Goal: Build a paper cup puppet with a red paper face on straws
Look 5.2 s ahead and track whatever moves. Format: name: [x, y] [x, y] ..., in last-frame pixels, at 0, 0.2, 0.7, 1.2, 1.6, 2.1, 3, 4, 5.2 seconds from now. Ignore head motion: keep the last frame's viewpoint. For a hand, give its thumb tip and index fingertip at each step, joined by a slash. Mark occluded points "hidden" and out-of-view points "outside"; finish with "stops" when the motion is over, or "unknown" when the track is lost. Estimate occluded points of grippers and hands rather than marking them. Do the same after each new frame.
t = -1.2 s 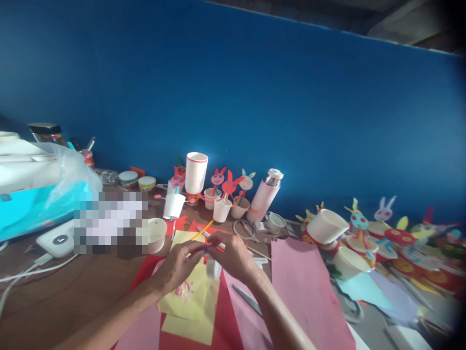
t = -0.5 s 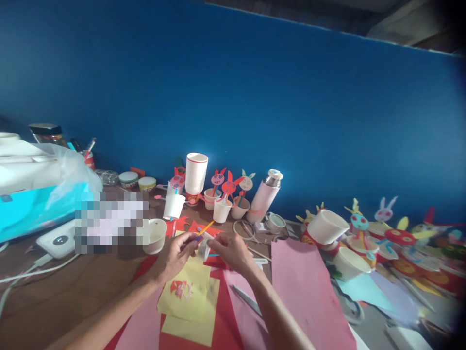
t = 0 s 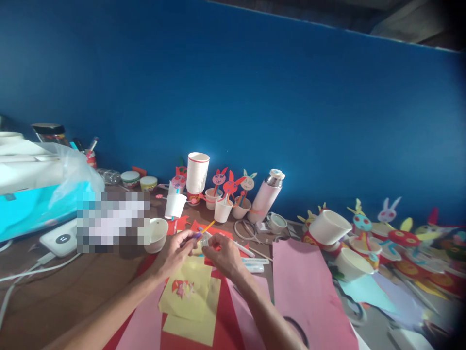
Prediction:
bundle of purple and orange straws: [192, 238] [193, 238] [192, 241] [188, 260] [184, 264] [184, 265] [185, 273] [191, 249] [192, 254]
left hand: [200, 238]/[202, 239] [202, 237]/[201, 239] [202, 236]/[199, 246] [205, 243]/[199, 257] [203, 244]/[199, 256] [204, 246]/[201, 254] [203, 258]/[207, 260] [202, 242]/[205, 242] [205, 244]/[208, 252]
right hand: [207, 248]/[208, 249] [209, 246]/[210, 250] [211, 246]/[212, 251] [211, 247]/[215, 256] [208, 250]/[211, 250] [209, 251]/[206, 244] [207, 261]/[200, 256] [209, 250]/[212, 256] [212, 245]/[220, 259]

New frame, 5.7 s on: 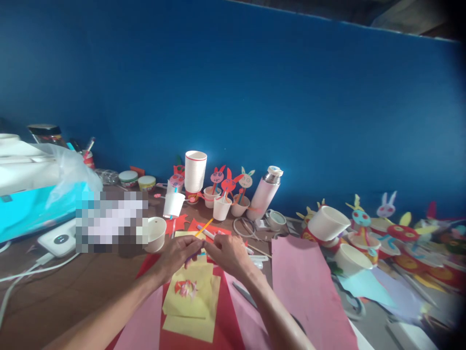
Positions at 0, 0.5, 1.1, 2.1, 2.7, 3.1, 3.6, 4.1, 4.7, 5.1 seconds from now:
bundle of purple and orange straws: [189, 256] [189, 257] [186, 260] [185, 264] [193, 244] [194, 240] [195, 243] [190, 259] [189, 262] [184, 269]
left hand: [203, 240]/[202, 253] [202, 235]/[199, 250] [200, 238]/[199, 250] [205, 246]/[210, 243] [202, 243]/[207, 239] [200, 239]/[205, 238] [204, 238]/[207, 244] [204, 242]/[208, 245] [202, 244]/[208, 237] [197, 254]/[210, 243]
right hand: [207, 242]/[217, 257] [210, 243]/[216, 253] [208, 244]/[205, 238] [210, 246]/[206, 244] [204, 252]/[205, 231] [208, 244]/[205, 232] [211, 242]/[207, 237] [216, 241]/[212, 243] [211, 244]/[208, 242] [207, 254]/[198, 243]

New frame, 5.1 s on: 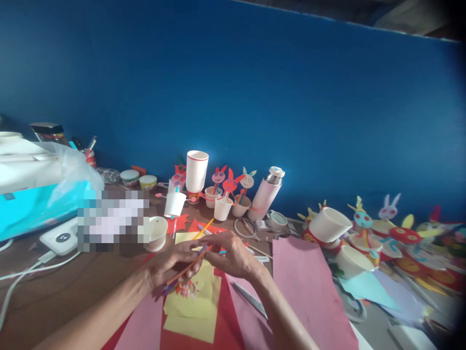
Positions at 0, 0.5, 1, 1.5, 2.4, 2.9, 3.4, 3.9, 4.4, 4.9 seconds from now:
bundle of purple and orange straws: [186, 269] [188, 262] [195, 251] [199, 256] [192, 261] stops
left hand: [199, 254]/[211, 244] [204, 249]/[211, 246] [207, 247]/[210, 254] [208, 242]/[212, 248] [206, 240]/[209, 246] [205, 239]/[207, 245] [201, 238]/[204, 241] [202, 237]/[205, 240] [201, 238]/[206, 243] [202, 238]/[201, 243]
right hand: [209, 254]/[199, 243] [212, 250]/[207, 248] [212, 247]/[211, 244] [212, 243]/[214, 241] [209, 246]/[208, 243] [208, 244]/[209, 242] [206, 243]/[208, 240] stops

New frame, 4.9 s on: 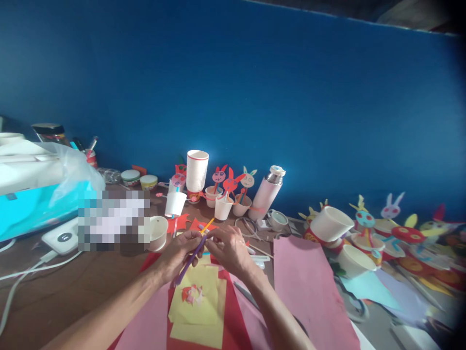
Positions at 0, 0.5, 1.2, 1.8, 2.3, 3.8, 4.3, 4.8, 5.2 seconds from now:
bundle of purple and orange straws: [191, 260] [198, 241] [199, 241] [193, 252] [193, 260] [189, 264] [195, 273] [195, 271] [199, 274]

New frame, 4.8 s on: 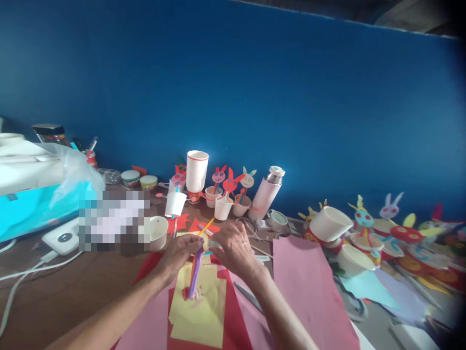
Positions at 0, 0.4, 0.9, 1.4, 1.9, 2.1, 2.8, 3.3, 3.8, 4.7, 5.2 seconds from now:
bundle of purple and orange straws: [195, 271] [199, 274] [200, 269] [195, 264] [195, 259] [195, 259] [191, 263] [191, 266] [189, 269] [191, 260] [195, 259]
small roll of clear tape: [214, 245] [216, 247] [211, 240] [206, 232] [202, 240] [201, 238] [198, 243] [200, 244] [202, 246] [201, 236] [203, 235]
black-handled scissors: [258, 307] [258, 307] [258, 307] [258, 307] [258, 307] [253, 310] [238, 317] [237, 312] [259, 302] [213, 270] [206, 268]
left hand: [204, 241]/[205, 246] [205, 245]/[207, 246] [202, 242]/[202, 244] [197, 237]/[196, 237] [196, 235]/[196, 235] [196, 234]/[196, 236] [196, 235]/[196, 238] [197, 237]/[195, 237] [198, 238]/[199, 234] [193, 232]/[192, 234] [193, 234]/[192, 235]
right hand: [215, 247]/[213, 243] [212, 248]/[210, 243] [222, 241]/[218, 230] [251, 254]/[250, 261] [252, 294]/[254, 294] [254, 279]/[256, 291] [244, 309]/[239, 304] [265, 334]/[252, 312] [265, 309]/[257, 298] [226, 275]/[217, 287] [212, 274]/[208, 281]

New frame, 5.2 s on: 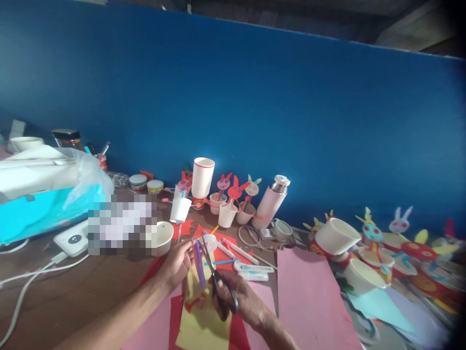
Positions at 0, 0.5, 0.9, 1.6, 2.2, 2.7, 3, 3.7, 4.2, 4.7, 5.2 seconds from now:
bundle of purple and orange straws: [199, 266] [203, 266] [202, 268] [197, 269] [202, 261] [207, 268] [208, 269] [212, 267] [215, 267] [214, 258] [208, 251]
black-handled scissors: [215, 277] [212, 274] [213, 276] [225, 271] [238, 290] [233, 288] [232, 282] stops
left hand: [198, 241]/[197, 242] [198, 244]/[201, 242] [199, 244]/[200, 243] [197, 241]/[196, 240] [196, 240]/[194, 238] [200, 243]/[203, 242] [202, 244]/[205, 244] [206, 247]/[211, 240] [209, 249]/[214, 243] stops
right hand: [217, 283]/[212, 291] [215, 280]/[211, 292] [214, 280]/[209, 289] [228, 286]/[225, 278] [257, 300]/[247, 284] [245, 294]/[241, 285] [236, 267]/[231, 273] [211, 249]/[209, 253] [212, 249]/[211, 255] stops

